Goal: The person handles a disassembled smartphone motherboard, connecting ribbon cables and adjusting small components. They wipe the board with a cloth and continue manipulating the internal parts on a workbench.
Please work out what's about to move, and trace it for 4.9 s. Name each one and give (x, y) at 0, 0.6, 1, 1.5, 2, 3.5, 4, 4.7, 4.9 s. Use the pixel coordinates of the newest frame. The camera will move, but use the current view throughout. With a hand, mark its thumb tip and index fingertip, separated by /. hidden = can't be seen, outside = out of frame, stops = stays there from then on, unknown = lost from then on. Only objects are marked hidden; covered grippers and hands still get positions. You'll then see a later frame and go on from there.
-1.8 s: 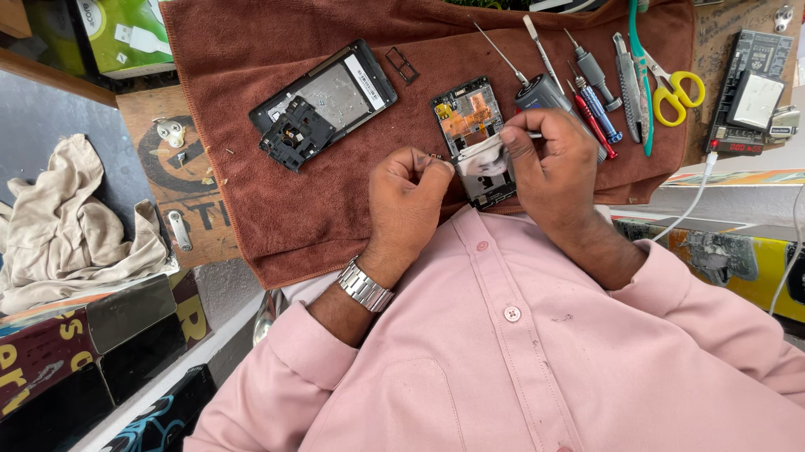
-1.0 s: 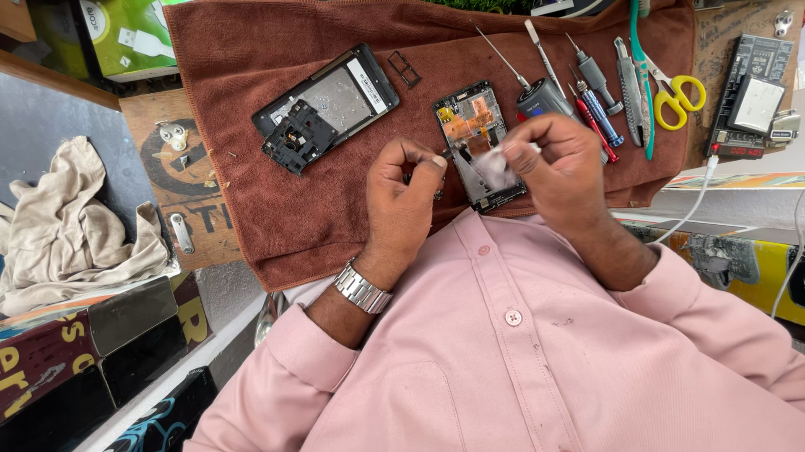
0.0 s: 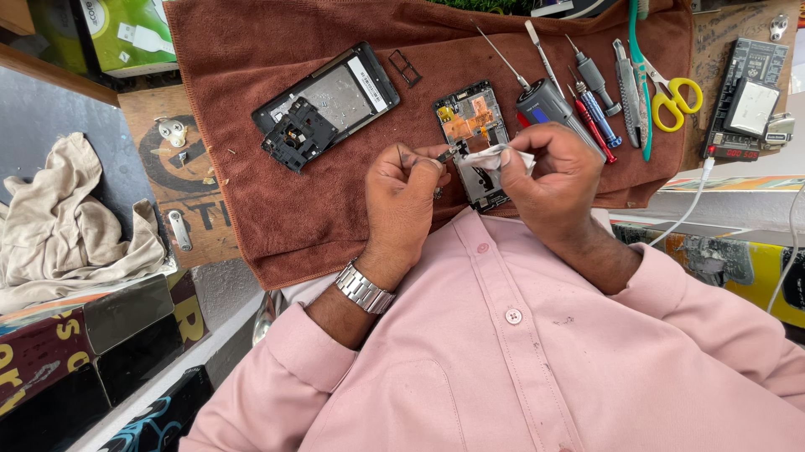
white cleaning wipe: (493, 158) (471, 175) (485, 188) (485, 176) (490, 169) (500, 153) (581, 63) (580, 76) (580, 76)
thin silver flex cable strip: (448, 154) (456, 166) (443, 148) (459, 168) (458, 162) (460, 164) (465, 164) (475, 167) (474, 169)
left hand: (433, 160)/(427, 170) (445, 168)/(443, 177) (422, 152)/(418, 160) (455, 170)/(453, 179) (441, 166)/(439, 177) (439, 168)/(442, 175) (445, 169)/(452, 177) stops
right hand: (506, 152)/(509, 146) (469, 179)/(469, 167) (479, 180)/(485, 175) (466, 169)/(472, 158) (501, 151)/(505, 150) (507, 136)/(494, 139) (570, 92)/(570, 80) (493, 166)/(495, 152) (489, 170)/(498, 160)

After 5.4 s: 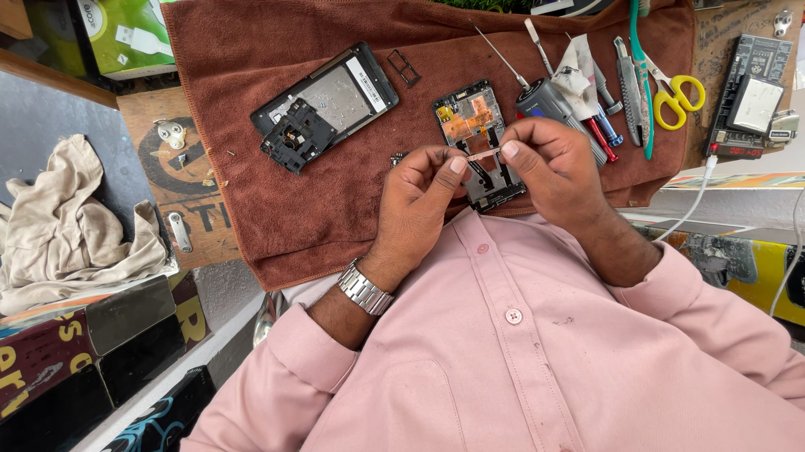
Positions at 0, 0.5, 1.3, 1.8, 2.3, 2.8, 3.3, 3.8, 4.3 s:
thin silver flex cable strip: (482, 154) (472, 160) (446, 146) (446, 150) (460, 146) (495, 176) stops
small gray tape piece: hidden hidden hidden (521, 139) (530, 144) (511, 164) (508, 166) (508, 165) (499, 166)
left hand: (459, 164)/(467, 163) (453, 160)/(456, 157) (448, 161)/(442, 134) (441, 154)/(446, 144) (455, 161)/(454, 140) (482, 187)/(483, 156) (485, 187)/(478, 169) (485, 187)/(474, 165) (483, 186)/(473, 162)
right hand: (508, 148)/(502, 151) (493, 164)/(485, 168) (491, 157)/(487, 151) (524, 155)/(538, 153) (526, 149)/(531, 151) (526, 168)/(527, 151) (522, 169)/(526, 154) (520, 169)/(523, 154) (513, 171)/(510, 155)

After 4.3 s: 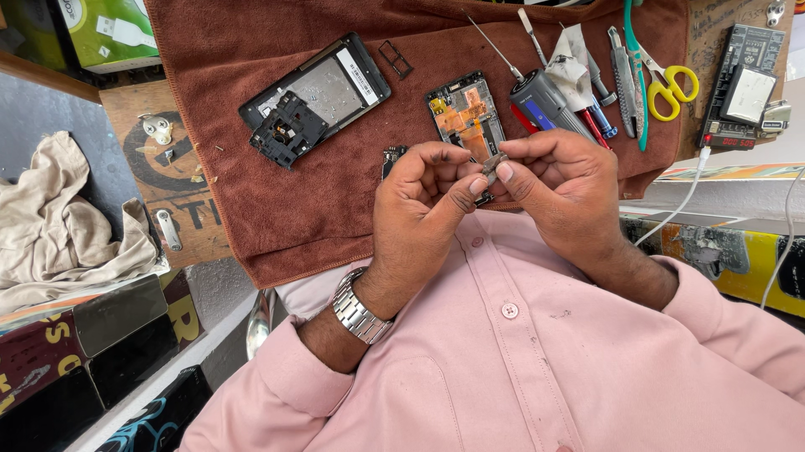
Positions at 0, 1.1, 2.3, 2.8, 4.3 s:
left hand: (478, 183)/(467, 159) (474, 181)/(473, 146) (470, 178)/(477, 160) (472, 180)/(479, 164) (478, 178)/(488, 173)
right hand: (508, 167)/(505, 150) (517, 160)/(517, 143) (509, 164)/(514, 149) (509, 165)/(510, 155) (519, 168)/(524, 146)

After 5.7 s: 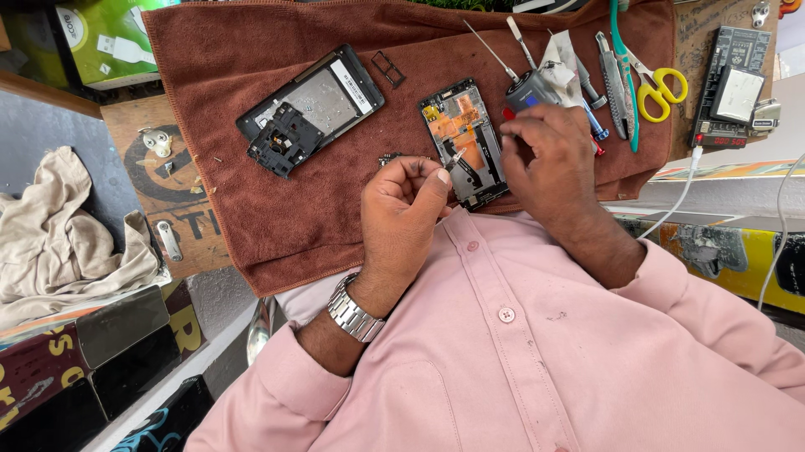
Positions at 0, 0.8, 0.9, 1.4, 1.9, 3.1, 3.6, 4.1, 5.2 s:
thin silver flex cable strip: (450, 163) (464, 182) (465, 180) (458, 160) (467, 174) (383, 136) (386, 140) stops
small gray tape piece: hidden (470, 193) (470, 190) (465, 175) (471, 188) hidden (478, 172) (467, 172) hidden
left hand: (444, 174)/(443, 176) (457, 186)/(453, 192) (456, 183)/(454, 189) (452, 174)/(451, 171) (456, 178)/(469, 170) (369, 123)/(375, 128) (420, 147)/(414, 128) (457, 176)/(450, 170) (128, 147)/(117, 147)
right hand: (508, 139)/(506, 128) (474, 188)/(477, 181) (482, 184)/(483, 177) (474, 170)/(481, 155) (480, 175)/(483, 168) (470, 184)/(471, 174) (493, 174)/(487, 157) (488, 176)/(476, 157) (474, 163)/(471, 136)

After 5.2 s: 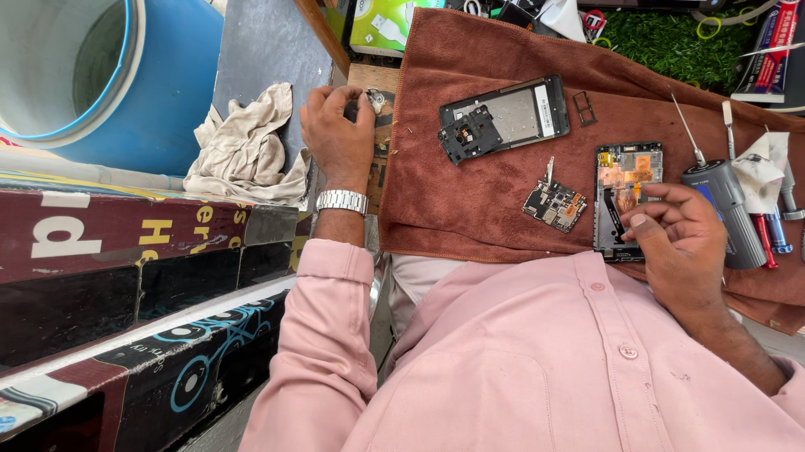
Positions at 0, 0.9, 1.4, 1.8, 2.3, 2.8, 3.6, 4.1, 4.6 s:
small gray tape piece: hidden hidden hidden hidden hidden (724, 235) (700, 216) (693, 221) (672, 229)
left hand: (363, 98)/(356, 96) (361, 99)/(355, 97) (365, 100)/(359, 101) (367, 104)/(363, 99) (368, 118)/(361, 90) (406, 93)/(412, 122) (561, 228)/(583, 188) (567, 209)/(587, 165) (560, 179)/(561, 167)
right hand: (639, 217)/(646, 191) (640, 219)/(646, 195) (638, 218)/(643, 195) (636, 217)/(641, 195) (638, 221)/(642, 198) (747, 232)/(745, 220) (707, 234)/(722, 231) (690, 233)/(703, 241) (677, 242)/(688, 245)

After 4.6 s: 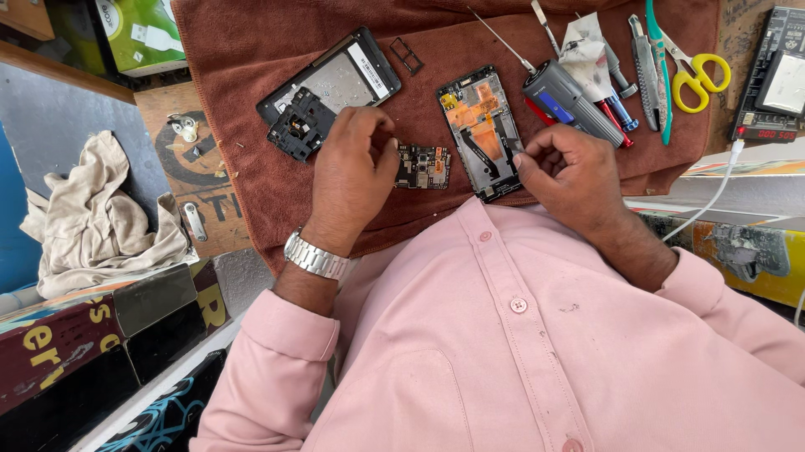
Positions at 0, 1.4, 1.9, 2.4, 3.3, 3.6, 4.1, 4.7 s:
thin silver flex cable strip: hidden (449, 148) (454, 149) (458, 157) (461, 161) (458, 150) (466, 149) (474, 153)
small gray tape piece: (513, 147) (464, 141) (468, 146) (470, 152) (472, 155) (469, 145) (493, 120) hidden
left hand: (393, 140)/(388, 128) (439, 161)/(432, 154) (442, 154)/(422, 147) (445, 159)/(414, 165) (447, 165)/(418, 169) (446, 152)/(419, 158) (451, 157)/(446, 144) (464, 167)/(464, 166)
right hand: (521, 158)/(531, 157) (469, 152)/(474, 147) (473, 155)/(472, 150) (476, 160)/(470, 157) (478, 164)/(474, 161) (475, 156)/(469, 151) (488, 151)/(486, 135) (478, 158)/(487, 152)

